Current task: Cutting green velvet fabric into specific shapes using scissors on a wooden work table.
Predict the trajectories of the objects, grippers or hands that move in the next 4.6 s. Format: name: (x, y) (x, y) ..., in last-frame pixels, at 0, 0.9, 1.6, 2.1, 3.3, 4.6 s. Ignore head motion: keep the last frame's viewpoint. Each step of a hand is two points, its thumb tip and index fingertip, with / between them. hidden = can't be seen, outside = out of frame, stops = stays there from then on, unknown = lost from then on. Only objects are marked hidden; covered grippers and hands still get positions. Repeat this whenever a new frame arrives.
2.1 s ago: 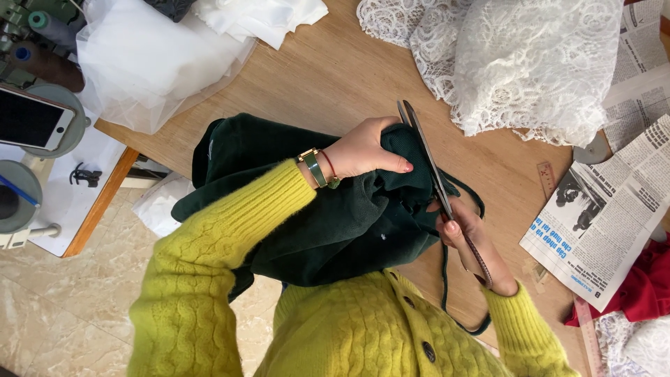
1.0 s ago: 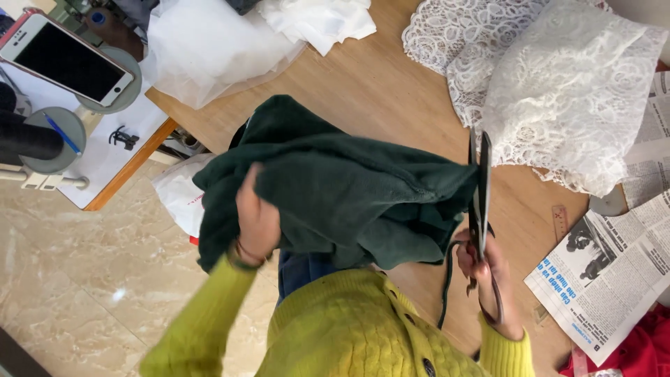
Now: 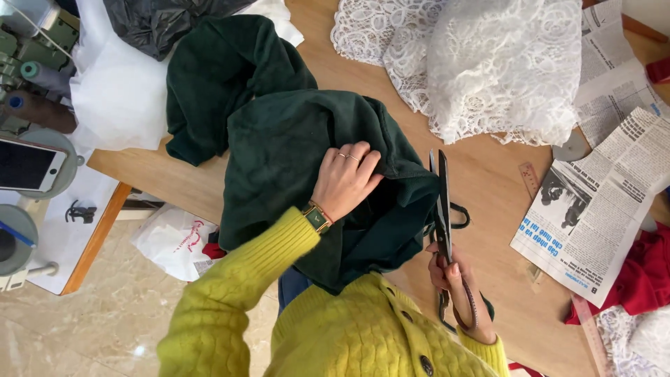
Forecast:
large metal tailor scissors: (445, 236) (433, 241) (430, 222) (430, 225) (429, 215) (429, 210)
dark green velvet garment: (298, 147) (287, 154) (285, 142) (286, 140) (282, 140) (281, 136)
left hand: (380, 172)/(375, 157) (386, 174)/(376, 155) (381, 149)/(386, 151) (387, 142)/(390, 146) (388, 147)/(388, 150) (394, 153)/(399, 151)
right hand: (451, 263)/(424, 250) (445, 273)/(416, 257) (440, 257)/(416, 222) (450, 255)/(410, 233) (438, 247)/(418, 224) (441, 242)/(416, 214)

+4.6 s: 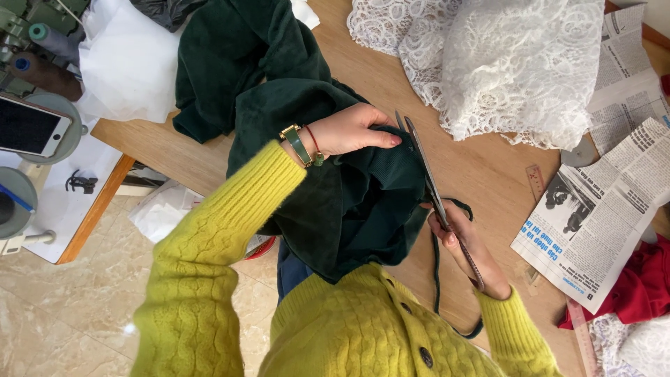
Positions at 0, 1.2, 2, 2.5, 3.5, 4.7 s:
large metal tailor scissors: (437, 203) (431, 199) (443, 199) (431, 201) (430, 195) (429, 189)
left hand: (407, 142)/(411, 141) (405, 156)/(404, 161) (375, 143)/(383, 135) (390, 148)/(392, 143) (406, 142)/(403, 141) (401, 159)/(404, 151)
right hand: (448, 235)/(423, 206) (444, 231)/(418, 205) (435, 226)/(432, 207) (425, 231)/(431, 208) (435, 219)/(421, 208) (413, 228)/(435, 190)

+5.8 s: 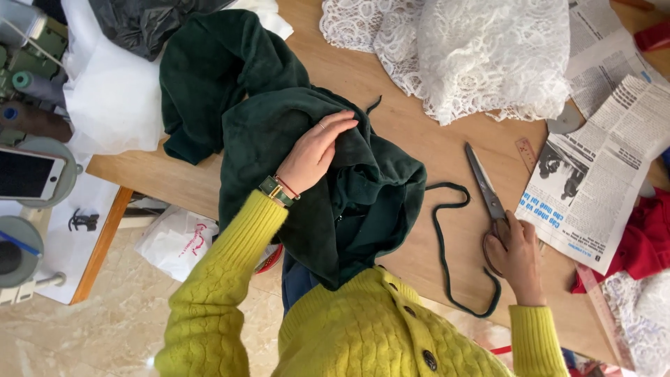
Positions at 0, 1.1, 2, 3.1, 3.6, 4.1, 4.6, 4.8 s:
large metal tailor scissors: (493, 205) (499, 211) (499, 211) (499, 211) (495, 211) (488, 225) (455, 291) (453, 289)
dark green velvet garment: (281, 136) (283, 130) (294, 144) (291, 150) (292, 146) (289, 148) (301, 145) (300, 145)
left hand: (333, 137)/(359, 121) (378, 153)/(373, 148) (417, 198)/(430, 155) (401, 208)/(406, 186) (403, 217)/(403, 177) (392, 208)/(395, 188) (406, 204)/(403, 203) (406, 205)/(404, 200)
right hand: (491, 238)/(511, 213) (405, 212)/(418, 217) (456, 193)/(440, 199) (410, 232)/(409, 211) (495, 251)/(511, 225) (476, 256)/(492, 234) (460, 307)/(444, 316) (458, 309)/(433, 305)

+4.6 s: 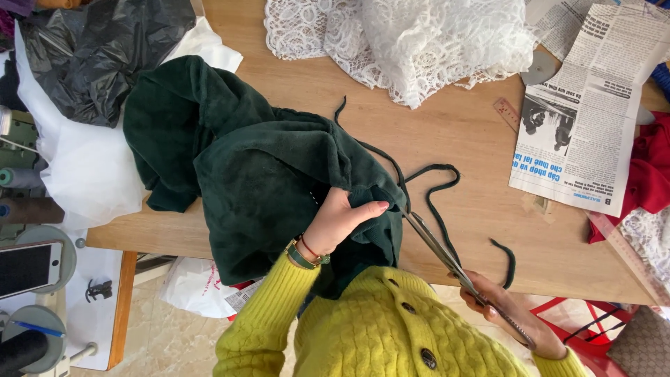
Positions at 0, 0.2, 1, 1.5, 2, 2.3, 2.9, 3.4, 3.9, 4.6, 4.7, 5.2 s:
large metal tailor scissors: (461, 275) (457, 274) (441, 257) (445, 254) (442, 254) (438, 251) (433, 250) (411, 255) (364, 288) (326, 314) (334, 299) (454, 194)
dark green velvet garment: (267, 173) (266, 174) (257, 177) (257, 177) (254, 180) (252, 180) (253, 181) (253, 189) stops
left hand: (386, 203)/(384, 202) (386, 204)/(384, 199) (381, 209)/(377, 200) (380, 208)/(380, 202) (362, 209)/(343, 228) (361, 212)/(347, 227) (353, 219)/(347, 221) (340, 240)/(317, 210) (352, 245)/(325, 223) (358, 248)/(333, 212) (354, 250)/(333, 215) (321, 231)/(322, 216)
right hand: (470, 289)/(458, 301) (467, 293)/(444, 292) (458, 282)/(433, 252) (457, 273)/(436, 254) (477, 272)/(438, 249) (472, 266)/(438, 252) (467, 256)/(439, 248) (464, 250)/(426, 237) (433, 249)/(393, 244) (428, 248)/(387, 239) (424, 242)/(392, 236) (472, 195)/(488, 180)

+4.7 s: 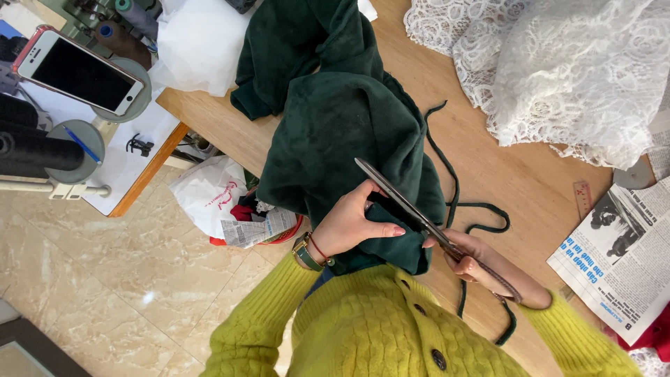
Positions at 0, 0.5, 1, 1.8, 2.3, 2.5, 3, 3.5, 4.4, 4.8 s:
large metal tailor scissors: (439, 236) (539, 227) (600, 209) (600, 209) (600, 209) (600, 209) (600, 209) (600, 209) (562, 237) (514, 270)
dark green velvet garment: (337, 131) (338, 131) (351, 128) (357, 104) (335, 95) (328, 93) (339, 93) (344, 97) (350, 100) (351, 98)
dark green ribbed fabric band: hidden (384, 223) (513, 220) (605, 273) (345, 213) (345, 213) (374, 211) (399, 220) stops
left hand: (400, 230)/(392, 193) (380, 198)/(386, 186) (503, 208)/(523, 190) (389, 183)/(389, 135) (369, 172)/(370, 134) (359, 180)/(359, 144) (399, 214)/(385, 201) (408, 205)/(408, 206) (419, 193)/(414, 197) (418, 202)/(407, 196)
right hand: (462, 260)/(424, 243) (509, 251)/(530, 247) (539, 273)/(534, 252) outside (363, 273)/(348, 236) (392, 226)/(400, 211) (443, 178)/(433, 179) (459, 167)/(463, 163) (538, 282)/(562, 262) (509, 312)/(465, 282)

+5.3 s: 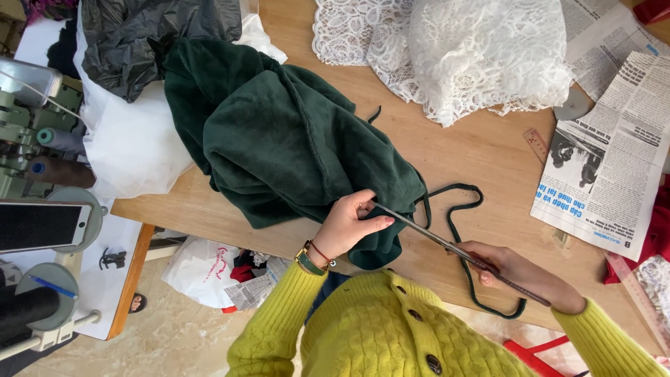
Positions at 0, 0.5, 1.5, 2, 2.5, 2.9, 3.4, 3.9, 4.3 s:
large metal tailor scissors: (462, 253) (453, 251) (403, 192) (459, 260) (539, 204) (529, 192) stops
dark green velvet garment: (293, 141) (291, 140) (287, 140) (287, 140) (287, 140) (286, 139) (269, 133) (298, 124) (297, 123)
dark green ribbed fabric band: (377, 246) (374, 248) (288, 298) (515, 158) (448, 180) (448, 180) (441, 201) (451, 183) (447, 185)
long thin green fabric strip: (473, 187) (473, 187) (473, 187) (473, 187) (519, 187) (505, 183) stops
left hand: (393, 222)/(373, 220) (388, 225)/(371, 214) (211, 353)/(214, 343) (501, 116)/(506, 90) (423, 135)/(426, 116) (368, 194)/(373, 176) (297, 98)/(298, 84) (421, 170)/(426, 159) (414, 166)/(421, 171)
right hand: (476, 275)/(450, 255) (470, 260)/(443, 258) (399, 209)/(411, 203) (450, 206)/(460, 198) (514, 220)/(550, 206) (439, 211)/(455, 193) (458, 222)/(454, 222) (486, 151)/(480, 150) (528, 254)/(544, 227)

